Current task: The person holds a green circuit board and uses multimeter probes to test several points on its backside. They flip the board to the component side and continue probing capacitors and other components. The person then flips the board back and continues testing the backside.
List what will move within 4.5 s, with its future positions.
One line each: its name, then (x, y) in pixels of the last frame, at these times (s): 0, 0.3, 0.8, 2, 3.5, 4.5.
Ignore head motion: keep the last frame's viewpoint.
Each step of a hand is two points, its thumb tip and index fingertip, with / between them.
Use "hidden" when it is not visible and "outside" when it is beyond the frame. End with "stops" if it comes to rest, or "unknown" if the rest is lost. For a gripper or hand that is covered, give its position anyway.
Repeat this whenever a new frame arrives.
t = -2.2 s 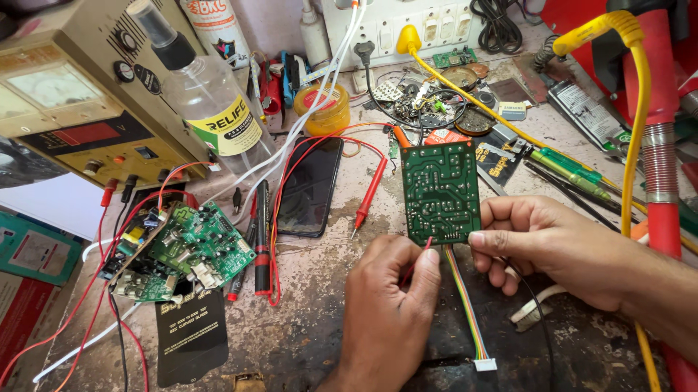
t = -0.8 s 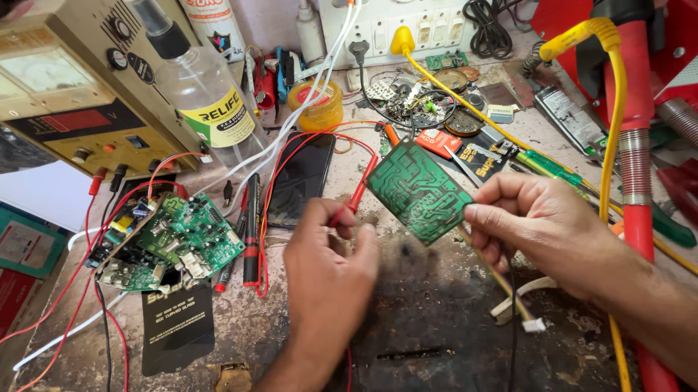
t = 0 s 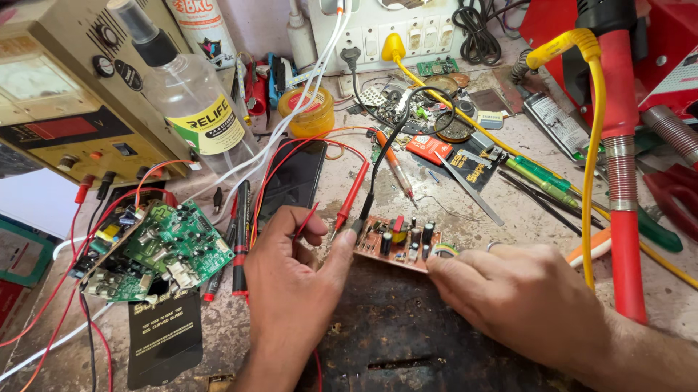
green and brown circuit board with ribbon cable: (397, 243) (395, 249) (388, 249) (396, 231) (372, 210) (376, 208)
thin red test wire: (306, 221) (310, 224) (321, 232) (335, 221) hidden (358, 244)
thin black test wire: hidden hidden (510, 297) (515, 330) (482, 295) (490, 283)
left hand: (344, 238)/(319, 237) (344, 244)/(323, 241) (366, 257)/(328, 249) (353, 225)/(335, 222) (368, 241)/(362, 234) (375, 247)/(378, 239)
right hand: (438, 290)/(440, 271) (462, 307)/(431, 272) (465, 238)/(455, 226) (480, 293)/(491, 284) (438, 231)/(429, 224) (458, 235)/(438, 230)

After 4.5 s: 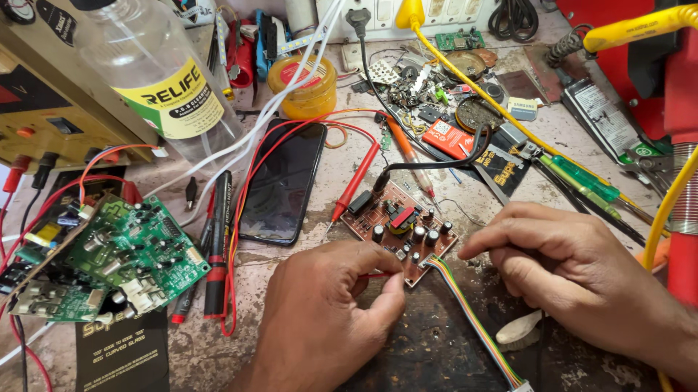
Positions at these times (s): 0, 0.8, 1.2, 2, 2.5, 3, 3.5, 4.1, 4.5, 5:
thin red test wire: (374, 277) (371, 272) (378, 279) (394, 295) (388, 301) (390, 300) (392, 291) (401, 296) (386, 282) (398, 282)
thin black test wire: (542, 332) (522, 350) (512, 358) (509, 341) (513, 362) (516, 360) (517, 353) (525, 356) (526, 346) (530, 344)
left hand: (397, 284)/(400, 271) (386, 280)/(389, 250) (398, 293)/(420, 260) (393, 321)/(419, 267) (390, 319)/(416, 271) (392, 321)/(417, 272) (395, 304)/(411, 248) (423, 320)/(422, 242) (403, 305)/(387, 230) (415, 296)/(403, 270)
right hand: (498, 263)/(471, 254) (498, 290)/(466, 283) (469, 320)/(461, 293) (486, 277)/(447, 233) (494, 283)/(433, 232) (500, 284)/(435, 236) (500, 279)/(440, 236) (500, 282)/(442, 235) (504, 255)/(473, 204) (492, 263)/(450, 221)

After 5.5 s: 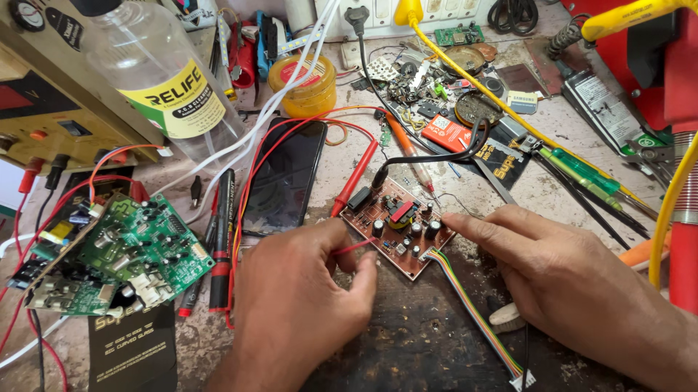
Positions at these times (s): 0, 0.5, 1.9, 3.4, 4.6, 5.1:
green and brown circuit board with ribbon cable: (398, 225) (394, 228) (390, 240) stops
thin red test wire: (353, 247) (335, 239) (308, 233) hidden hidden hidden
thin black test wire: (527, 346) (532, 352) (503, 333) (435, 259) (426, 258) (418, 259)
left hand: (371, 260)/(351, 259) (360, 248)/(333, 250) (323, 257)/(309, 243) (399, 287)/(402, 262) (401, 292)/(398, 270) (397, 292)/(397, 267)
right hand: (492, 260)/(444, 213) (496, 259)/(473, 238) (466, 279)/(478, 258) (458, 273)/(450, 247) (447, 281)/(434, 256) (444, 280)/(430, 258)

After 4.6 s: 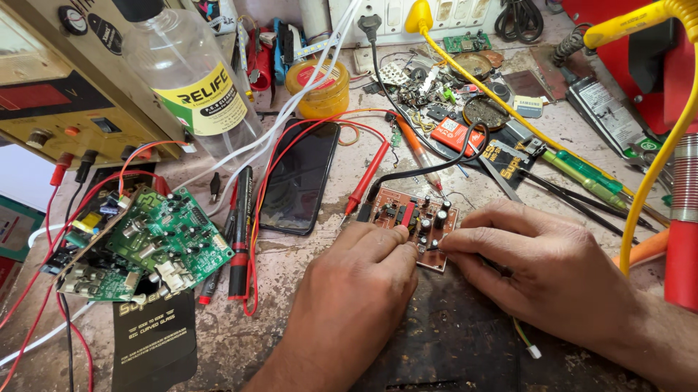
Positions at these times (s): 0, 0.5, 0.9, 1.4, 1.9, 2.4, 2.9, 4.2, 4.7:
green and brown circuit board with ribbon cable: (411, 228) (409, 227) (406, 227) (405, 227) (401, 230) (403, 231) (407, 229) (400, 231) (397, 232)
thin black test wire: (438, 245) (430, 247) (424, 249) (422, 250) (421, 251) (420, 252) (424, 248) (418, 250) (415, 253)
left hand: (414, 275)/(412, 255) (411, 275)/(411, 253) (409, 274)/(404, 260) (406, 272)/(408, 257) (403, 272)/(397, 269) (409, 274)/(399, 267) (414, 272)/(406, 262) (408, 274)/(399, 269) (406, 275)/(397, 270)
right hand: (457, 266)/(446, 243) (455, 266)/(442, 245) (451, 268)/(429, 243) (455, 268)/(431, 242) (451, 274)/(429, 248) (450, 273)/(431, 245) (454, 265)/(437, 239) (445, 264)/(429, 238) (441, 272)/(425, 245)

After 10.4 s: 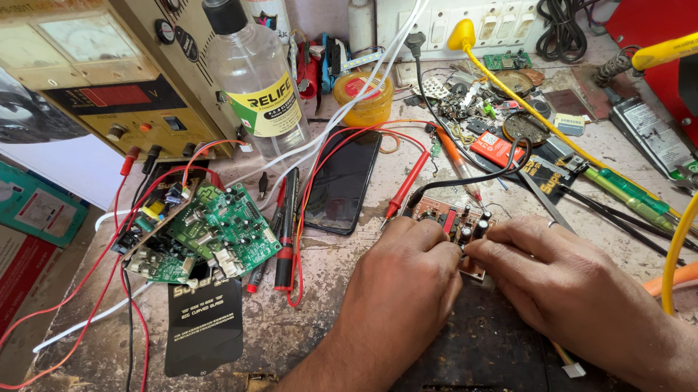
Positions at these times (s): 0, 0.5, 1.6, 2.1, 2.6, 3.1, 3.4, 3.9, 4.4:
green and brown circuit board with ribbon cable: (450, 233) (451, 233) (453, 231) (468, 216) stops
thin red test wire: hidden hidden hidden (509, 252) (413, 371) (536, 254) (507, 249) (519, 277) (533, 268)
thin black test wire: (464, 255) (464, 255) (468, 251) (537, 292) (498, 326) (471, 329) (447, 326) (423, 337) (424, 321)
left hand: (458, 272)/(452, 265) (458, 272)/(451, 265) (457, 271)/(454, 253) (501, 262)/(501, 260) (498, 266)/(502, 256) (499, 278)/(486, 257) (460, 264)/(461, 252) (465, 297)/(447, 272) (455, 271)/(450, 259)
right hand: (491, 278)/(476, 250) (490, 278)/(475, 250) (493, 270)/(482, 243) (531, 258)/(525, 213) (518, 284)/(520, 243) (599, 230)/(580, 229) (691, 161)/(650, 182) (629, 186)/(603, 200) outside/(667, 188)

